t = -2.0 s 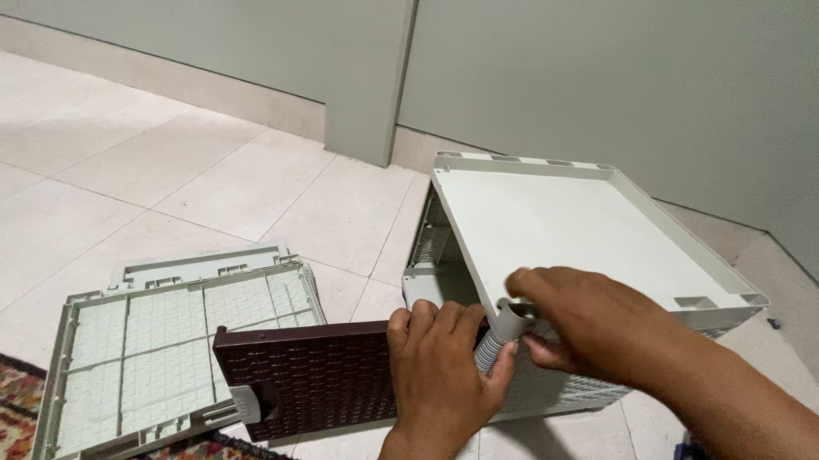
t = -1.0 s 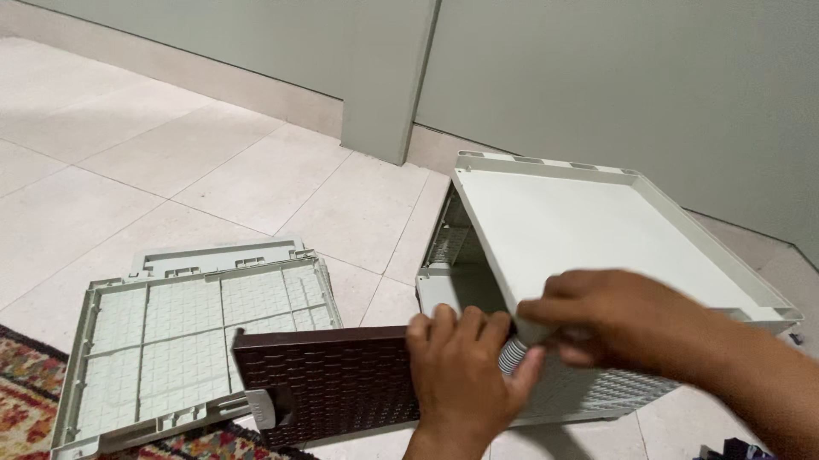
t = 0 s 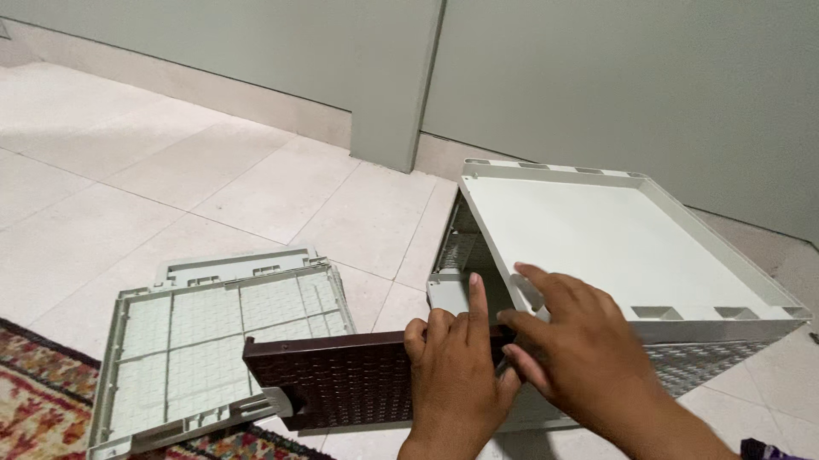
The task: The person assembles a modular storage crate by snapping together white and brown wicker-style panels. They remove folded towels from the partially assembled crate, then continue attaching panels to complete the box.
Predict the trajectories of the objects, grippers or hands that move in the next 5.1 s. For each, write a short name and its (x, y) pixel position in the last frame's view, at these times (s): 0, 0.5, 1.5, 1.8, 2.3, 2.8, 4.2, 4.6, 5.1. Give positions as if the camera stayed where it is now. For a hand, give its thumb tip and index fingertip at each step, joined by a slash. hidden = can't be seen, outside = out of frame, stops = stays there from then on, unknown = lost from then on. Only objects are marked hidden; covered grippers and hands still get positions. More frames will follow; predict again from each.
brown wicker-style door panel: (365, 381) (399, 370) (362, 345) (325, 319) (270, 269) (258, 292) (260, 325) stops
white plastic storage crate: (596, 266) (586, 273) (559, 288) stops
left hand: (520, 376)/(471, 286) (387, 319)/(338, 279) (195, 326)/(225, 336) (90, 316)/(161, 295) (74, 336)/(109, 306) (130, 350)/(121, 347) (203, 353)/(177, 338) (358, 336)/(349, 306) (525, 373)/(491, 328)
right hand: (513, 355)/(511, 320) (501, 342)/(497, 322) (495, 318)/(494, 297) (473, 282)/(471, 263) (389, 298)/(392, 309) (344, 324)/(347, 300) (349, 351)/(352, 321) (483, 375)/(472, 327) outside/(815, 346)

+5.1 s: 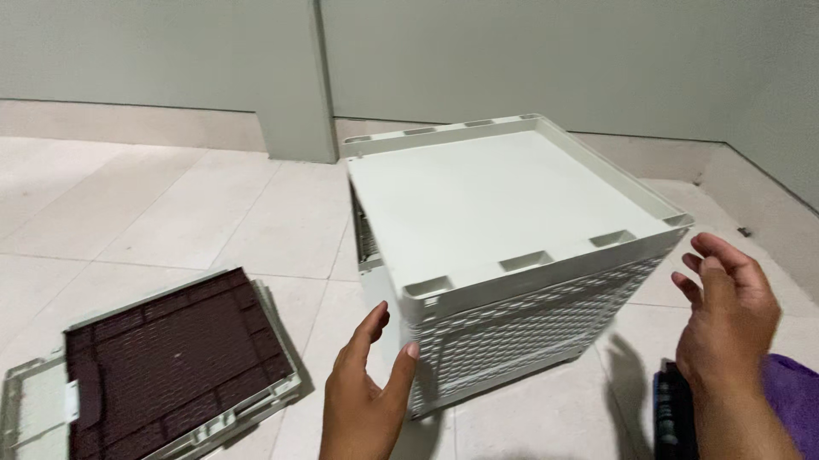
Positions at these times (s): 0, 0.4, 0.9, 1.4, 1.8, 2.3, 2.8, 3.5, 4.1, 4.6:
white plastic storage crate: (499, 249) (482, 251) (450, 251) (433, 252) (442, 248) (445, 248) (451, 249) (461, 245) stops
left hand: (418, 345)/(384, 304) (421, 328)/(406, 318) (357, 303)/(328, 291) (322, 298)/(264, 273) (324, 289)/(280, 273) (329, 293)/(275, 270) (327, 293)/(274, 270) (324, 292)/(274, 269) (326, 295)/(273, 269) (325, 293)/(268, 266)
right hand: (709, 257)/(700, 238) (732, 221)/(679, 210) (689, 256)/(645, 244) (613, 319)/(607, 272) (620, 317)/(606, 273) (626, 330)/(608, 288) (618, 328)/(602, 287) (631, 319)/(611, 286) (628, 325)/(612, 297) (642, 320)/(615, 291)

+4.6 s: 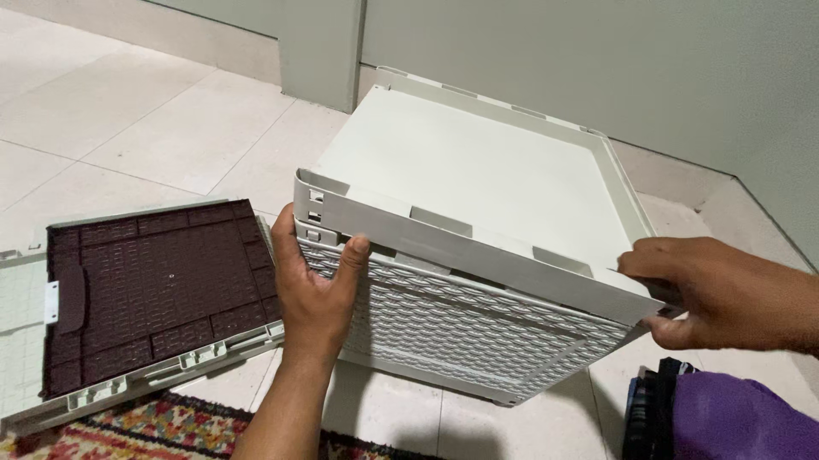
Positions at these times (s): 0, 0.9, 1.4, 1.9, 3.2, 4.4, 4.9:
white plastic storage crate: (471, 226) (469, 230) (486, 231) (482, 236) (475, 228) (511, 242) (533, 241)
left hand: (364, 240)/(302, 201) (356, 247)/(297, 216) (358, 247)/(297, 215) (358, 248)/(295, 217) (537, 321)/(554, 262) (665, 352)/(703, 334) (648, 333)/(655, 329)
right hand: (663, 332)/(639, 299) (682, 310)/(644, 296) (692, 310)/(658, 296) (622, 342)/(679, 291) (611, 342)/(632, 309) (656, 333)/(632, 311) (645, 334)/(676, 276)

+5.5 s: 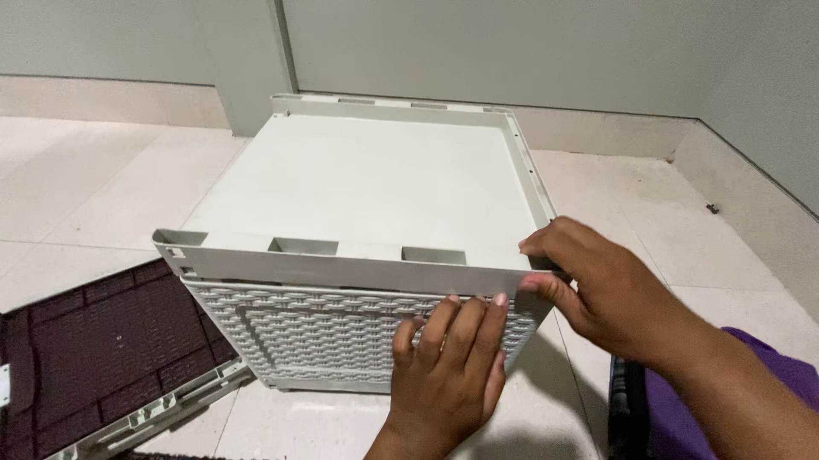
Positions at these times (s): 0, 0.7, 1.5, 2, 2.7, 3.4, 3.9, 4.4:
white plastic storage crate: (371, 236) (375, 237) (381, 240) (374, 244) (387, 250) (389, 246) (372, 248) (387, 240)
left hand: (497, 356)/(496, 304) (495, 373)/(495, 314) (178, 278)/(206, 261) (170, 280)/(189, 258) (279, 331)/(227, 354) (242, 343)/(214, 350) (229, 322)/(204, 323) (312, 295)/(277, 283)
right hand: (521, 283)/(520, 250) (521, 277)/(521, 249) (574, 295)/(555, 280) (582, 292)/(561, 285) (573, 234)/(547, 239) (580, 315)/(554, 285) (524, 364)/(535, 321) (516, 371)/(538, 329)

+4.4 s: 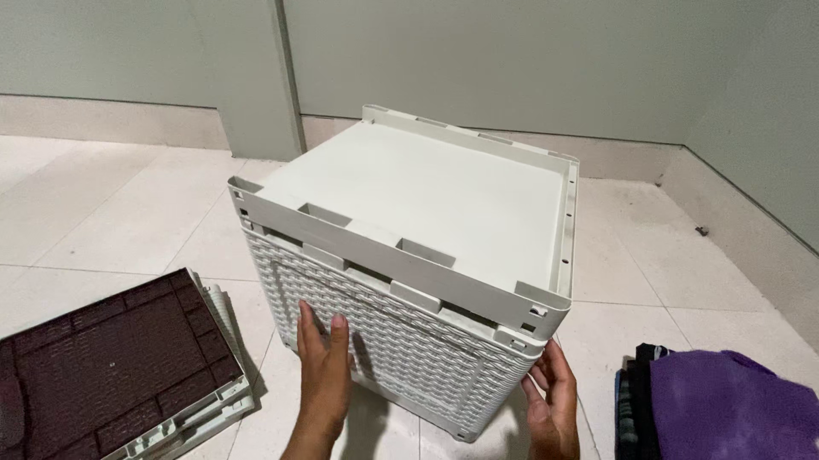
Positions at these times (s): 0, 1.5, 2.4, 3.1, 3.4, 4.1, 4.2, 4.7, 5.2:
white plastic storage crate: (409, 258) (412, 256) (435, 263) (438, 265) (431, 261) (426, 261) (426, 264) (436, 264) (439, 258)
left hand: (340, 311)/(300, 300) (445, 393)/(377, 354) (360, 370)/(307, 317) (320, 320)/(283, 270) (301, 300)/(270, 257) (296, 269)/(268, 232) (298, 271)/(267, 234) (319, 284)/(304, 256) (334, 318)/(326, 290)
right hand: (539, 386)/(554, 345) (624, 196)/(553, 214) (640, 270)/(570, 263) (656, 336)/(584, 310) (627, 355)/(569, 319) (559, 402)/(522, 353) (549, 405)/(511, 356) (462, 357)/(458, 370) (451, 394)/(435, 337)

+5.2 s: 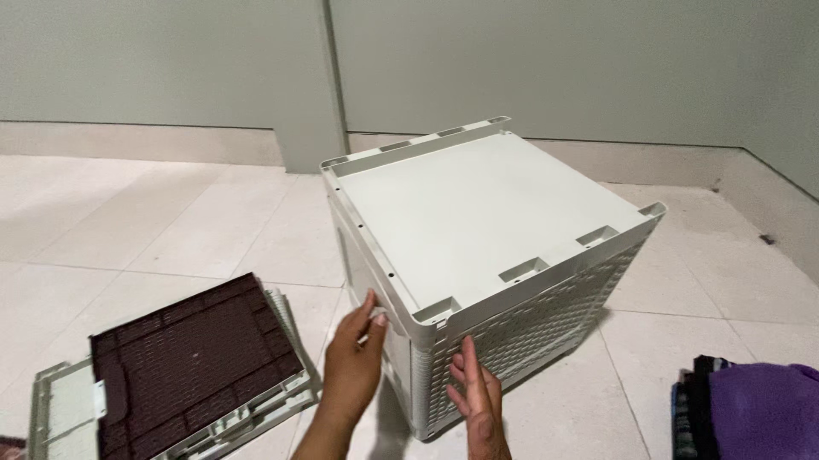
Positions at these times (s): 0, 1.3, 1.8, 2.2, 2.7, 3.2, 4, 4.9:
white plastic storage crate: (476, 262) (414, 250) (407, 246) (400, 244) (397, 246) (383, 247) (382, 244) (394, 249)
left hand: (381, 316)/(372, 291) (394, 341)/(357, 301) (390, 343)/(354, 301) (400, 349)/(359, 303) (408, 360)/(354, 308) (400, 353)/(352, 309) (399, 350)/(362, 319) (415, 360)/(369, 315)
right hand: (491, 389)/(473, 340) (398, 345)/(363, 310) (405, 339)/(374, 308) (408, 336)/(376, 304) (419, 345)/(387, 309) (410, 338)/(382, 310) (425, 334)/(393, 311) (459, 339)/(429, 276)

